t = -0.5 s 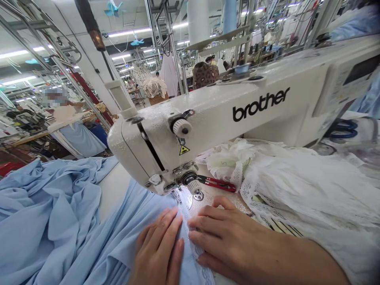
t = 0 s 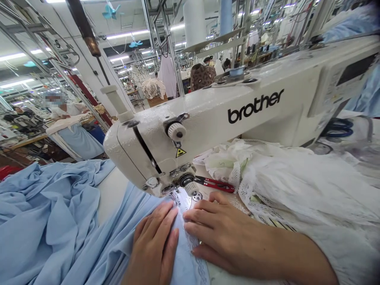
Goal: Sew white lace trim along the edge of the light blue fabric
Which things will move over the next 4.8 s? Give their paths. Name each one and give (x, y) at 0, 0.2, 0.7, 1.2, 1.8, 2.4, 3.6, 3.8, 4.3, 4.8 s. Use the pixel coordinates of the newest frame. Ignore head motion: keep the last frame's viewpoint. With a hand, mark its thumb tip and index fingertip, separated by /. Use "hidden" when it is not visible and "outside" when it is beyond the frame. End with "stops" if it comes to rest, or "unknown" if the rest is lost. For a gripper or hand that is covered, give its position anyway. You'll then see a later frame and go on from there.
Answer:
light blue fabric with lace trim: (122, 234) (126, 233) (123, 232) (122, 235) (121, 238) (123, 236) (117, 238) (117, 238) (114, 237) (116, 233)
left hand: (172, 229)/(178, 211) (178, 249)/(182, 226) (177, 236)/(181, 216) (175, 237)/(180, 216) (173, 245)/(183, 226) (173, 251)/(183, 237) (168, 222)/(179, 209) (167, 226)/(179, 215) (167, 221)/(179, 210) (162, 213)/(173, 204)
right hand: (192, 252)/(188, 236) (197, 257)/(194, 247) (193, 249)/(190, 236) (191, 250)/(190, 236) (193, 254)/(187, 240) (196, 251)/(196, 249) (186, 243)/(188, 225) (188, 235)/(188, 228) (187, 237)/(191, 226) (185, 239)/(190, 224)

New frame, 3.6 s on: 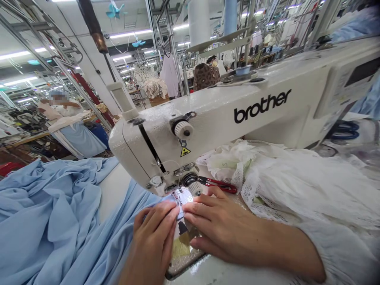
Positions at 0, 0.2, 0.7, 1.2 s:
left hand: (170, 221)/(181, 208) (169, 225)/(181, 214) (169, 220)/(181, 209) (164, 211)/(175, 203)
right hand: (188, 242)/(190, 224) (190, 235)/(190, 228) (188, 236)/(192, 225) (187, 238)/(192, 223)

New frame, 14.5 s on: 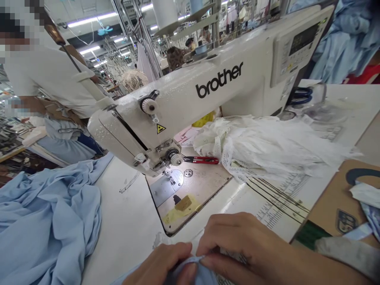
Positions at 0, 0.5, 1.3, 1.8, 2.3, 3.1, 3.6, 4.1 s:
light blue fabric with lace trim: (196, 275) (199, 273) (171, 213) (171, 208) (171, 207) (172, 203) stops
right hand: (202, 257)/(197, 263) (202, 255)/(201, 262) (180, 182)/(183, 186) (180, 178)/(180, 180) (180, 177)/(182, 178) (180, 173)/(184, 176) (177, 177)/(180, 180) (178, 177)/(182, 180)

